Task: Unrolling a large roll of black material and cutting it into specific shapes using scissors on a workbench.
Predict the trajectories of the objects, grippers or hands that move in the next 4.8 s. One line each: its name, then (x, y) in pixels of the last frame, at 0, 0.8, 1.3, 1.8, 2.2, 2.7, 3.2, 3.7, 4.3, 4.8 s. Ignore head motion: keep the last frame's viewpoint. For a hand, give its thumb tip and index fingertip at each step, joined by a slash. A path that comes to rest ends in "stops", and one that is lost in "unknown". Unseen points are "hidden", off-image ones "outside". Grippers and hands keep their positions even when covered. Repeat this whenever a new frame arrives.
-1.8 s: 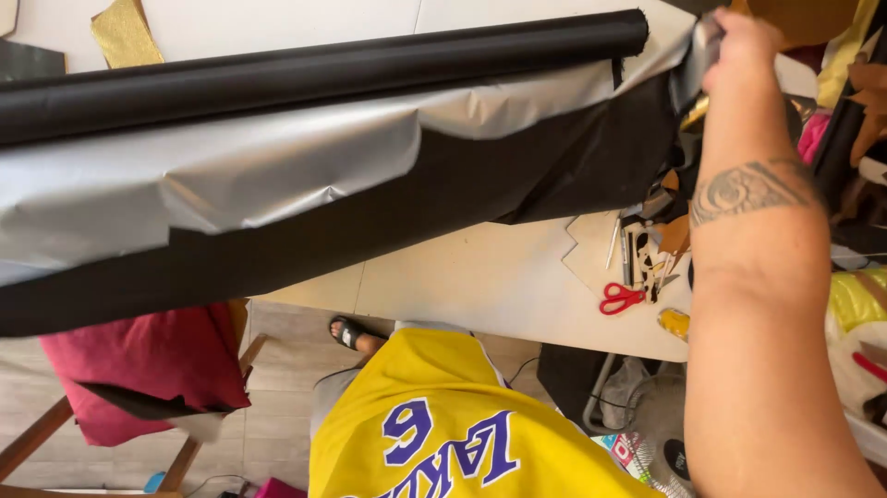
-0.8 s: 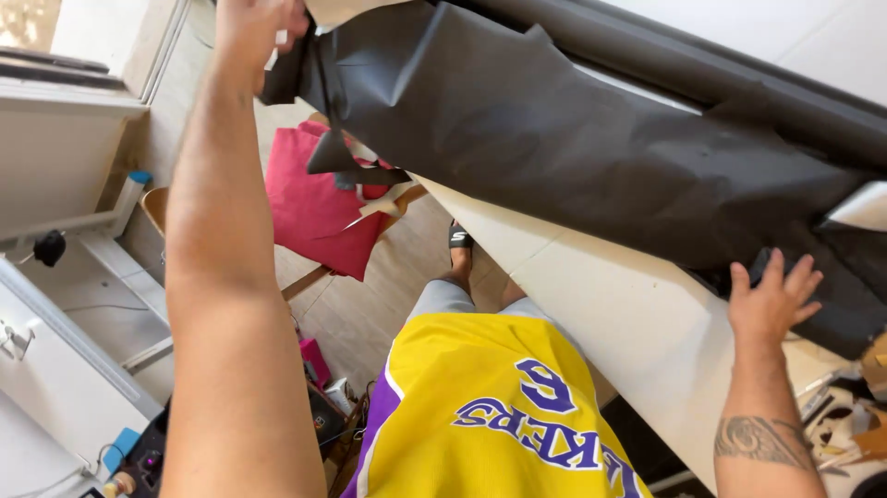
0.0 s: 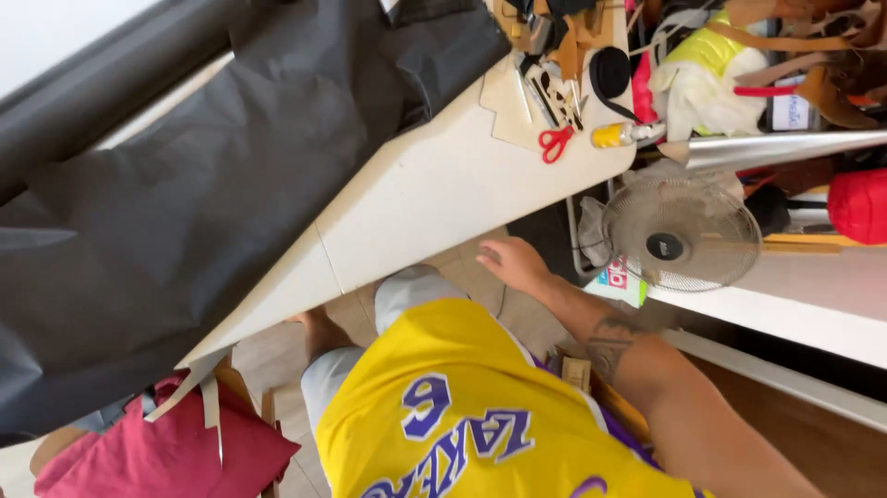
large roll of black fabric with silver backing: (180, 180) (207, 158) (154, 169) (138, 152) (137, 161) stops
red-handled scissors: (554, 133) (552, 142) (269, 349) outside outside (298, 307) (460, 148) (542, 168) (628, 85) (479, 114)
black fabric scrap: (187, 394) outside (85, 463) (39, 494) outside (445, 194) (368, 216) (468, 165) (556, 95) hidden
right hand: (478, 257)/(478, 246) (551, 145)/(559, 141) (314, 358)/(295, 341) outside outside (257, 296)/(242, 239) (411, 191)/(423, 149) (523, 188)/(490, 178) (586, 83)/(616, 76) unknown

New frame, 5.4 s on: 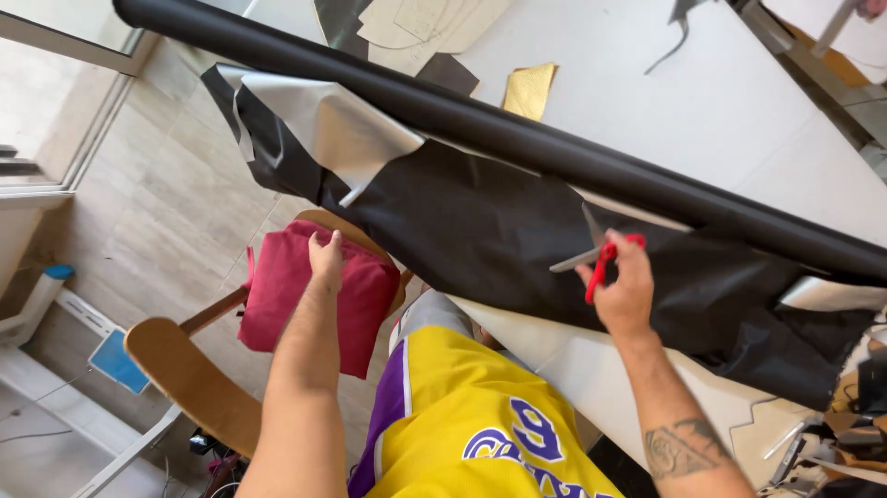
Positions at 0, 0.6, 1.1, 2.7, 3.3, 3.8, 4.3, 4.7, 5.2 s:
large roll of black fabric with silver backing: (513, 208) (492, 217) (479, 203) (549, 213) (549, 213) (549, 213) (549, 213) (549, 213) (564, 217)
red-handled scissors: (601, 253) (562, 141) (569, 150) (610, 409) (622, 424) (709, 460) stops
angular cream pattern template with handwriting: (450, 21) (450, 21) (450, 21) outside (515, 23) (540, 99) (722, 401) (739, 330) (739, 330)
left hand: (337, 230)/(317, 233) (302, 223)/(262, 226) (311, 105)/(276, 62) outside unknown
right hand: (575, 264)/(611, 232) (542, 166)/(566, 121) (545, 167)/(583, 130) (582, 407)/(614, 411) (596, 418)/(626, 428) (686, 457)/(722, 479) (709, 405)/(705, 391) (738, 359)/(744, 369) (799, 350)/(812, 353)

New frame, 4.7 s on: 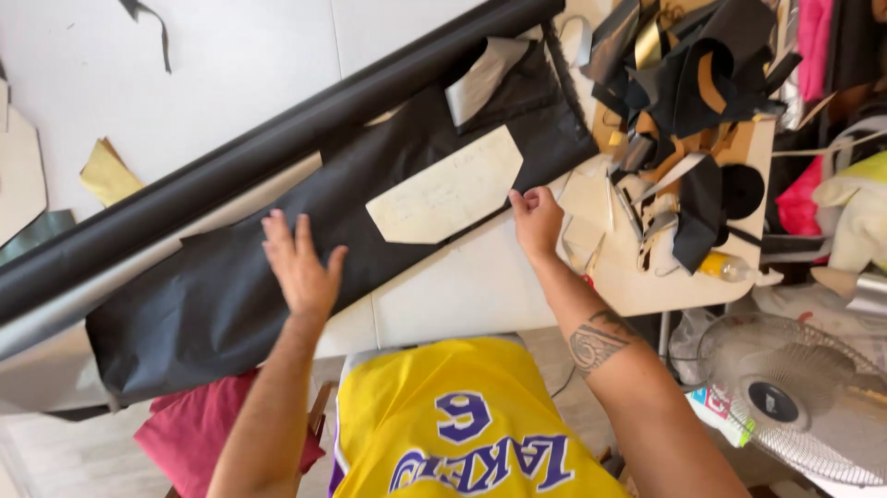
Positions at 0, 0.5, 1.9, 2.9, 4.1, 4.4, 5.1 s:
large roll of black fabric with silver backing: (298, 208) (324, 201) (314, 209) (282, 204) (296, 180) (302, 195) (323, 192)
angular cream pattern template with handwriting: (449, 190) (449, 190) (449, 190) (449, 190) (463, 195) (461, 237) (485, 276)
left hand: (342, 247)/(302, 213) (275, 184)/(242, 122) (276, 191)/(246, 141) (139, 244)/(102, 197) (393, 271)/(379, 230) (396, 292)/(374, 253) (389, 305)/(367, 269)
right hand: (510, 191)/(524, 194) (574, 126)/(585, 118) (369, 147)/(354, 100) (395, 132)/(366, 87) (465, 253)/(477, 214) (476, 255)/(487, 221) (548, 223)/(573, 187)

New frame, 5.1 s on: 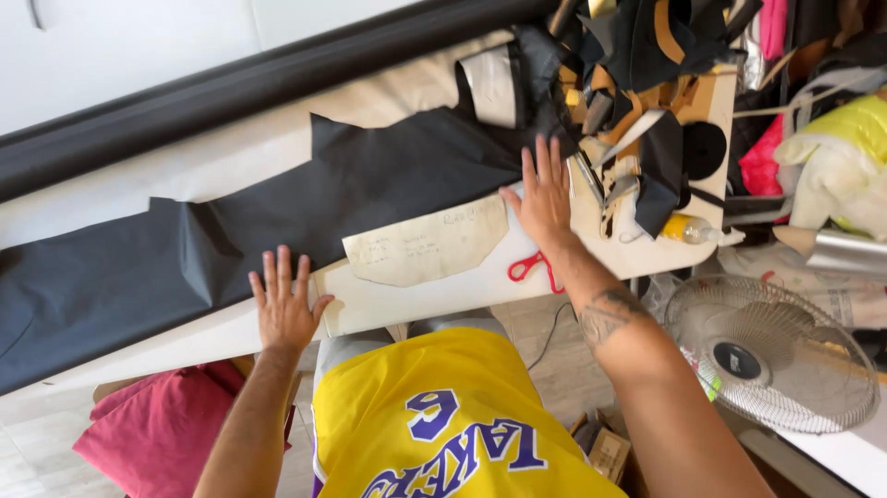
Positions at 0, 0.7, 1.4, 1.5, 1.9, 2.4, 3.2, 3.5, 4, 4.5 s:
large roll of black fabric with silver backing: (249, 173) (264, 172) (272, 173) (275, 175) (279, 175) (259, 173) stops
angular cream pattern template with handwriting: (425, 243) (425, 243) (425, 243) (425, 243) (425, 243) (425, 243) (425, 243) (434, 275) (430, 284) (465, 291)
left hand: (334, 294)/(305, 256) (330, 310)/(302, 272) (332, 308)/(305, 273) (335, 309)/(308, 274) (337, 305)/(312, 271) (334, 307)/(305, 270) (342, 304)/(311, 281) (385, 319)/(363, 290) (404, 336)/(407, 288) (425, 357)/(433, 313)
right hand: (501, 193)/(525, 152) (526, 125)/(533, 117) unknown

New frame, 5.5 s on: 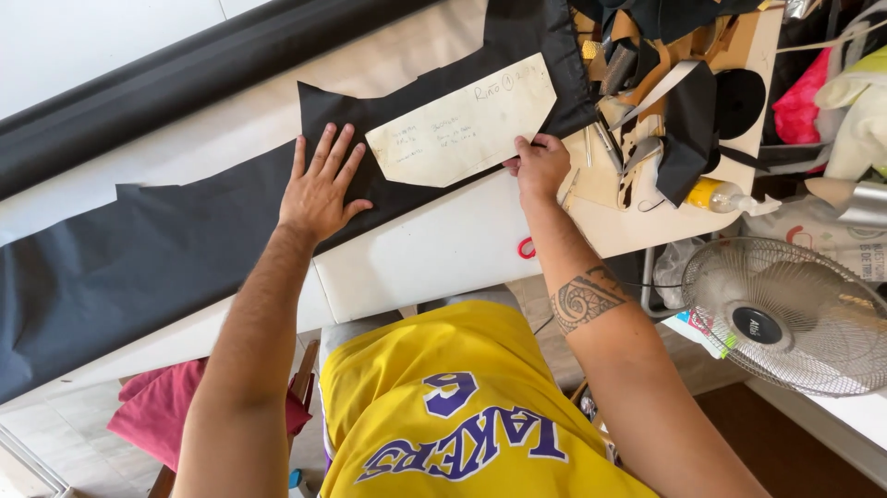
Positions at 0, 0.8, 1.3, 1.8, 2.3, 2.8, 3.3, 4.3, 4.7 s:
left hand: (379, 206)/(366, 144) (409, 203)/(392, 149) (410, 205)/(395, 153) (442, 204)/(434, 151) (479, 207)/(481, 146) (384, 270)/(357, 217) (67, 298)/outside outside outside
right hand: (519, 138)/(530, 138) (486, 178)/(502, 139) (492, 190)/(507, 160) (529, 257)/(535, 238) (527, 278)/(532, 260) (500, 259)/(501, 240) (404, 251)/(405, 233) (290, 311)/(301, 289) (282, 333)/(308, 313)

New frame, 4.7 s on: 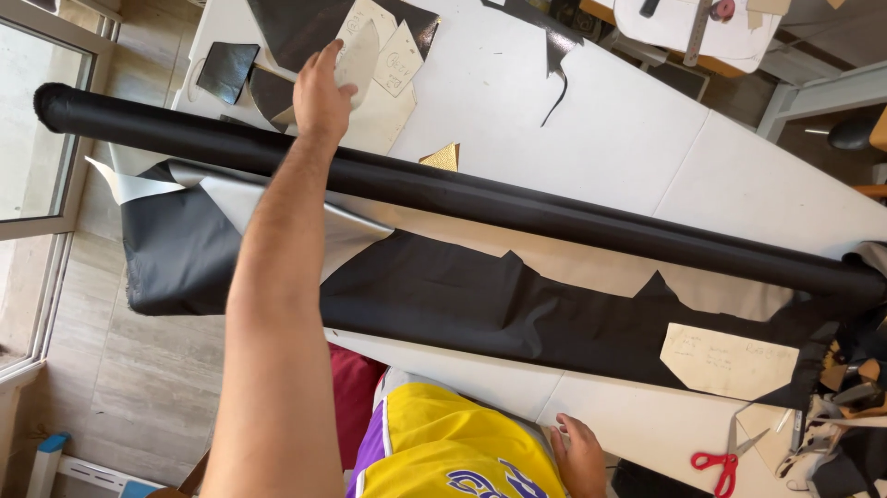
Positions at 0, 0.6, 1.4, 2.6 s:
half-round cream pattern template: (358, 62) (523, 371) (635, 397) (616, 359)
left hand: (348, 89)/(336, 49) (530, 364)/(520, 352) (647, 393)/(633, 383) (614, 387)/(630, 364)
right hand: (546, 423)/(558, 416) (564, 385)/(556, 377) (655, 449)/(650, 431) (662, 382)/(678, 377)

